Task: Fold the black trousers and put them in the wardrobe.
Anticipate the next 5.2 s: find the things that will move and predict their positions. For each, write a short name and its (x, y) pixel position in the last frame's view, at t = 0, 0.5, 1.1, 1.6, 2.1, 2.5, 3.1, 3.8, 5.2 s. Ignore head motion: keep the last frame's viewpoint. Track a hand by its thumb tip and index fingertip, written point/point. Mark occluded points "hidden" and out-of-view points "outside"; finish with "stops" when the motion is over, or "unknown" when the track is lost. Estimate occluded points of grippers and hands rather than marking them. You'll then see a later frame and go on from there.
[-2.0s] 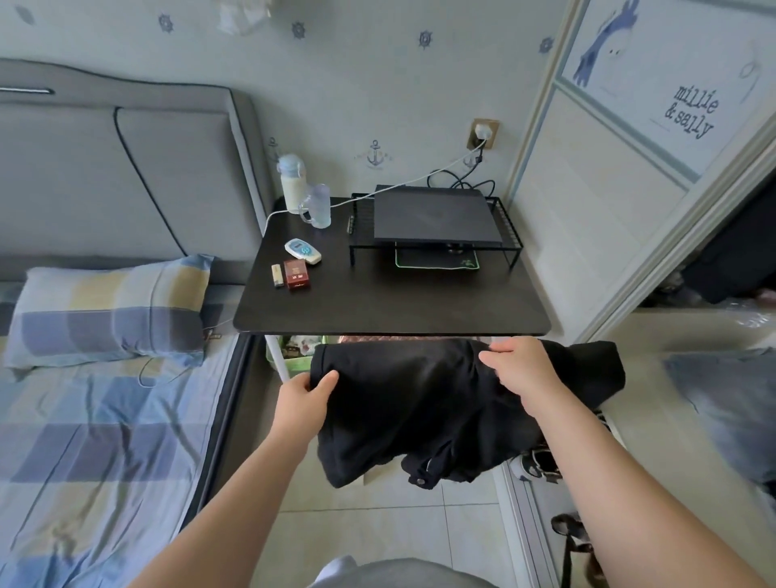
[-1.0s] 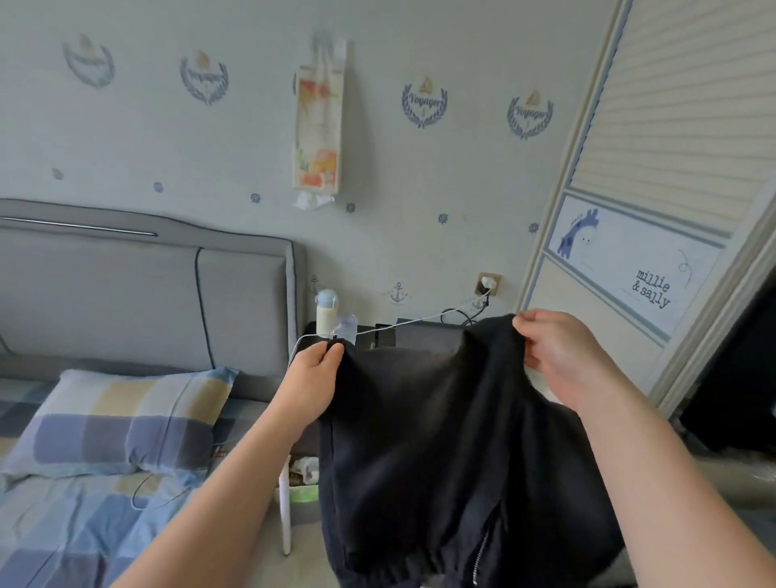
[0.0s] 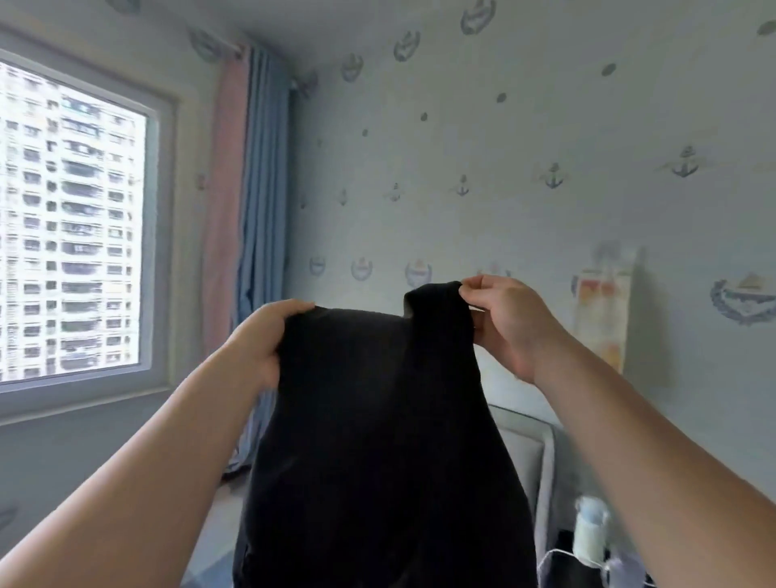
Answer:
black trousers: (382, 455) (220, 529) (265, 529) outside outside outside outside outside outside
left hand: (318, 311)/(324, 321) (224, 380)/(258, 351) (204, 418)/(246, 409) (177, 470)/(211, 451) (217, 558)/(215, 556) outside outside (309, 582)/(307, 585) (259, 523)/(261, 531)
right hand: (460, 294)/(451, 300) (297, 439)/(296, 441) (254, 471)/(238, 461) outside (257, 556)/(259, 566) (252, 536)/(255, 539) outside (309, 462)/(293, 452) (287, 525)/(281, 535)

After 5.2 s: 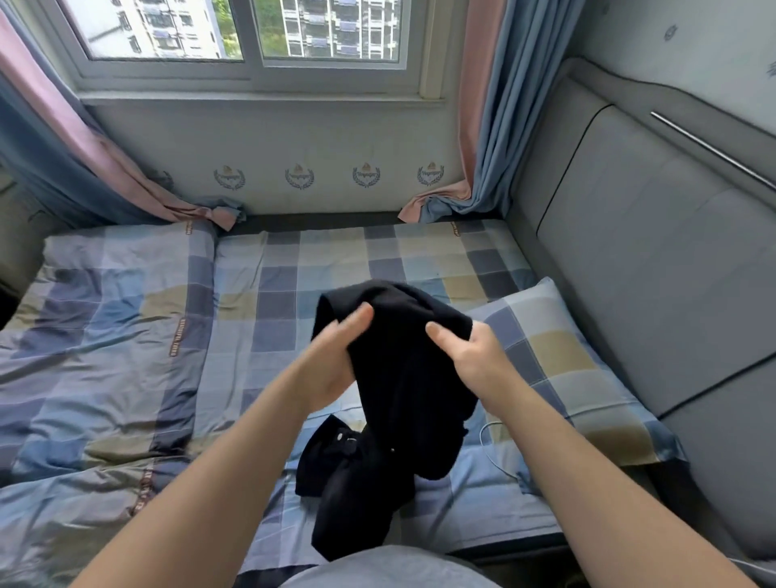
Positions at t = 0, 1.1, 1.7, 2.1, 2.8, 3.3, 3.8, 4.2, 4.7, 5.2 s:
black trousers: (390, 406) (396, 413) (416, 410) (378, 419) (381, 437) (382, 403) (362, 420) (362, 424) (355, 437) (363, 450)
left hand: (377, 304)/(395, 309) (391, 299)/(389, 297) (429, 427)/(412, 391) (372, 352)/(376, 356) (400, 371)/(387, 344) (309, 398)/(320, 405) (338, 353)/(349, 356) (334, 345)/(342, 347) (228, 418)/(234, 402) (218, 455)/(231, 450)
right hand: (426, 323)/(416, 329) (445, 405)/(433, 407) (452, 316)/(441, 302) (430, 342)/(443, 297) (435, 316)/(427, 320) (463, 296)/(461, 296) (402, 405)/(435, 358) (425, 368)/(416, 368) (496, 390)/(484, 384) (521, 397)/(507, 385)

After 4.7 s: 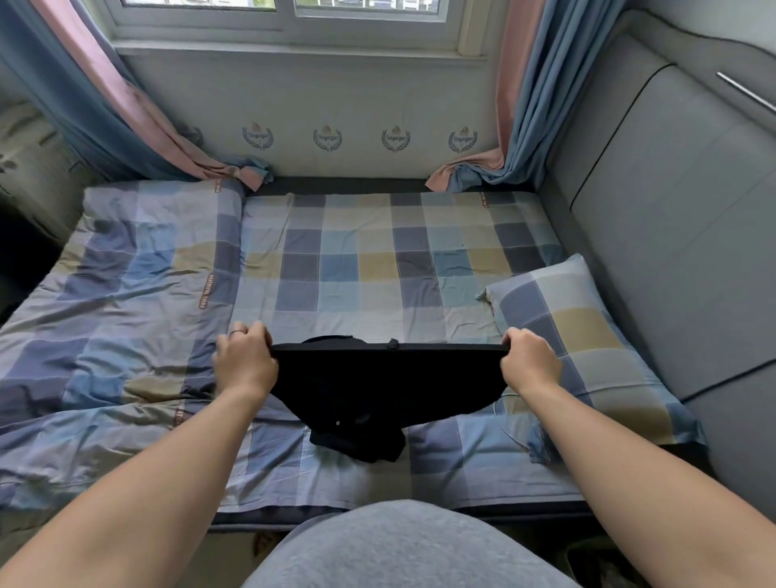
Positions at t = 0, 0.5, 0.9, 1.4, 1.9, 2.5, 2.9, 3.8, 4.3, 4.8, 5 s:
black trousers: (376, 388) (383, 403) (381, 390) (380, 310) (393, 101) outside outside outside outside outside outside
left hand: (257, 361)/(263, 347) (247, 395)/(258, 391) (261, 353)/(277, 344) (267, 234)/(263, 236) outside outside outside outside outside unknown
right hand: (519, 355)/(506, 349) (543, 364)/(529, 352) (518, 347)/(505, 350) (536, 223)/(529, 217) outside outside outside unknown

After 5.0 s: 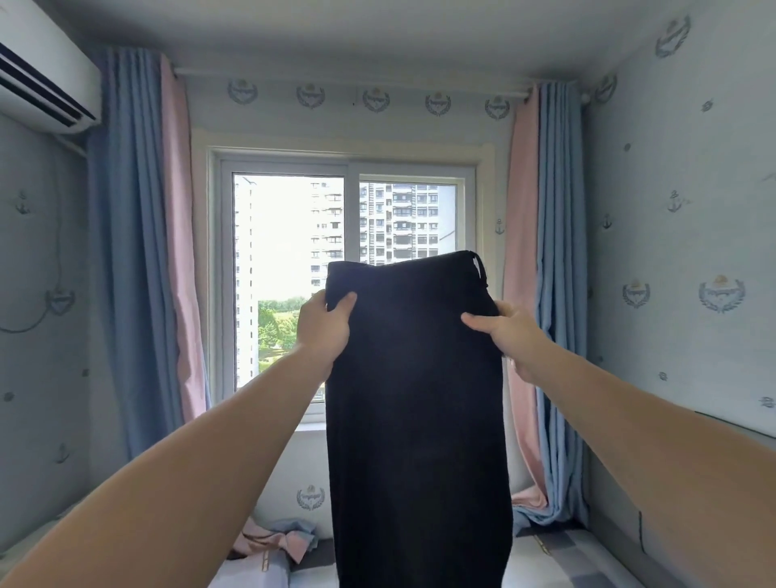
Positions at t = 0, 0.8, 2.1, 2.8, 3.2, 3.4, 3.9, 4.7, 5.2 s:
black trousers: (418, 430) outside outside outside outside outside outside outside outside
left hand: (350, 292)/(353, 293) (85, 267)/(112, 303) outside outside outside outside outside outside outside
right hand: (460, 315)/(465, 305) (492, 353)/(500, 330) outside outside outside outside outside outside outside

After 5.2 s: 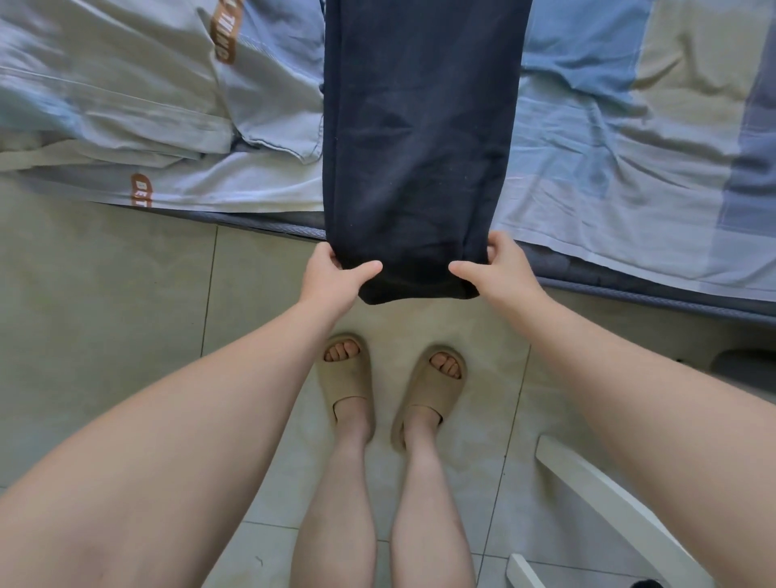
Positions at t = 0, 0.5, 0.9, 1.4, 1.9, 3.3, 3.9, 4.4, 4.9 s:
black trousers: (420, 139) (422, 159) (418, 198) (444, 166) (475, 21) hidden outside outside outside
left hand: (377, 264)/(351, 254) (387, 315)/(380, 303) (380, 340)/(400, 350) (333, 463)/(353, 460) outside/(201, 570) unknown
right hand: (453, 263)/(468, 243) (452, 283)/(456, 259) (451, 300)/(444, 295) (529, 471)/(485, 453) outside unknown

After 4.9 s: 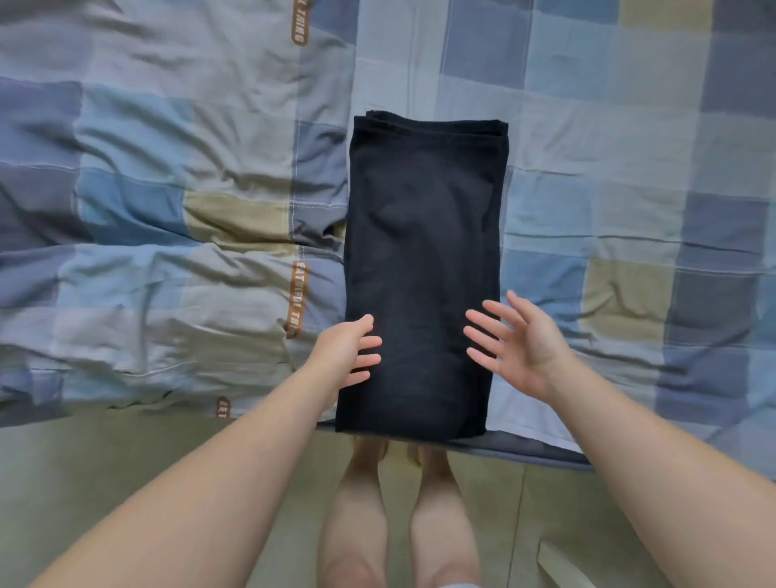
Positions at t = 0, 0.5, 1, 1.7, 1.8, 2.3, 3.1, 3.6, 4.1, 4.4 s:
black trousers: (422, 276) (423, 279) (429, 299) (432, 228) (438, 220) (437, 188) (427, 198) (438, 288) (404, 485) outside
left hand: (369, 318)/(372, 327) (369, 412)/(346, 402) (373, 411)/(370, 418) (356, 270)/(356, 260) (357, 232)/(367, 227) (394, 109)/(381, 110) (401, 199)/(358, 193) (404, 282)/(396, 309) (365, 447)/(335, 453) (434, 543)/(399, 486)
right hand: (502, 297)/(480, 306) (462, 423)/(473, 412) (479, 425)/(480, 428) (532, 257)/(550, 256) (537, 223)/(537, 225) (483, 135)/(501, 120) (466, 200)/(513, 182) (484, 259)/(492, 273) (474, 474)/(468, 495) outside

